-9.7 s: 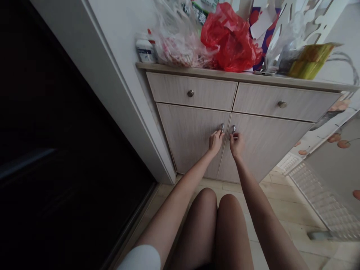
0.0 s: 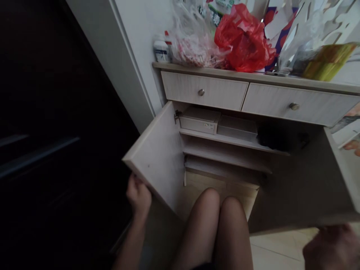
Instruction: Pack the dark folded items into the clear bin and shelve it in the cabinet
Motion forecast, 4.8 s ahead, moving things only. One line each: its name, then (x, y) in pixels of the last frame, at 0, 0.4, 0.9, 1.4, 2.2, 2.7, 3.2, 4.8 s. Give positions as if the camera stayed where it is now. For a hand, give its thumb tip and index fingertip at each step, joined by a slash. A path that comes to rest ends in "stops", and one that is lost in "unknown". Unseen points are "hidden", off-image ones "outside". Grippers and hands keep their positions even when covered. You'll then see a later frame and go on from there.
light wood cabinet door: (159, 159) (196, 144) (203, 138) (202, 137) (202, 138) (202, 138) (202, 138) (161, 155)
light wood cabinet door: (304, 184) (274, 158) (271, 149) (270, 148) (271, 149) (271, 149) (271, 149) hidden
left hand: (138, 175)/(140, 171) (210, 158)/(210, 158) (229, 139)/(228, 141) (230, 135)/(229, 137) (228, 140)/(226, 142) (213, 126)/(216, 143) (225, 127)/(224, 141) (142, 177)/(140, 179)
right hand: (314, 208)/(313, 192) (254, 161)/(253, 158) (241, 137)/(240, 137) (240, 133)/(239, 132) (238, 135)/(241, 137) (260, 131)/(249, 145) (250, 131)/(243, 140) unknown

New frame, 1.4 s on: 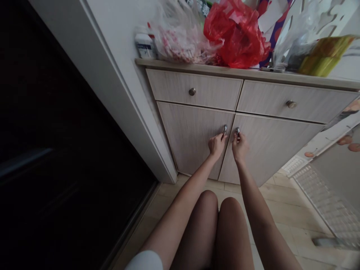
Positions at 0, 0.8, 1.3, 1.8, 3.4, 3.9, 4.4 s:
light wood cabinet door: (196, 140) (196, 141) (196, 141) (196, 141) (150, 163) (126, 162) (119, 156)
light wood cabinet door: (267, 149) (269, 150) (269, 150) (269, 150) hidden hidden (322, 195)
left hand: (226, 136)/(225, 138) (223, 142)/(222, 143) (207, 129)/(211, 146) (221, 128)/(220, 142) (129, 190)/(126, 193) (98, 187)/(93, 192) (205, 145)/(205, 139)
right hand: (236, 134)/(235, 133) (235, 137)/(238, 137) (257, 132)/(246, 147) (246, 131)/(239, 141) unknown

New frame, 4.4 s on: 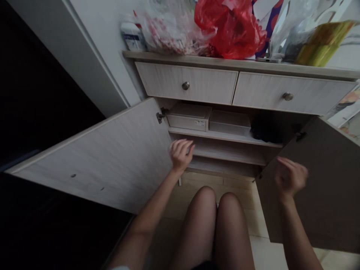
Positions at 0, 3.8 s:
clear plastic bin: (229, 123) (222, 184)
left hand: (200, 141)/(200, 136) (190, 182)/(197, 181)
right hand: (273, 159)/(273, 156) (249, 148)/(249, 145)

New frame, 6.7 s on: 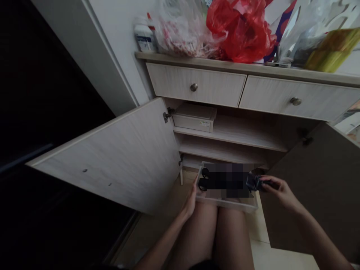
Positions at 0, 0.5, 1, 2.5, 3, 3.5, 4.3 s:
clear plastic bin: (227, 187) (224, 186) (226, 188) (228, 185) (261, 160) (253, 162) (251, 161)
white plastic drawer case: (195, 119) (195, 119) (195, 119) (212, 127) (193, 144) (194, 147) (213, 150)
dark patterned folded item: (250, 183) (231, 195) (229, 197) (229, 197) (229, 197) (229, 197) hidden
left hand: (194, 182)/(200, 175) (194, 182)/(199, 175) (199, 181)/(201, 175) (191, 121)/(193, 124) (166, 144)/(171, 143) (166, 145)/(170, 146) (185, 146)/(189, 148)
right hand: (262, 183)/(259, 180) (243, 200)/(241, 201) (250, 185)/(242, 181) (255, 188)/(251, 182) (287, 168)/(285, 163) (278, 162)/(276, 157) (258, 154)/(256, 150)

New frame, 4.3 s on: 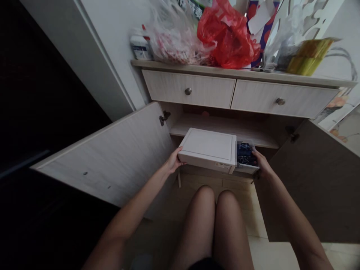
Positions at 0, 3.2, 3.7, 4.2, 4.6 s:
light wood cabinet door: (115, 157) (115, 157) (141, 153) (165, 148) (184, 145)
light wood cabinet door: (314, 185) (314, 185) (308, 183) (302, 181) (270, 155)
white plastic drawer case: (208, 149) (222, 121) stops
left hand: (182, 148)/(186, 149) (202, 129)/(202, 129) unknown
right hand: (251, 152)/(249, 148) (243, 133)/(248, 128) unknown

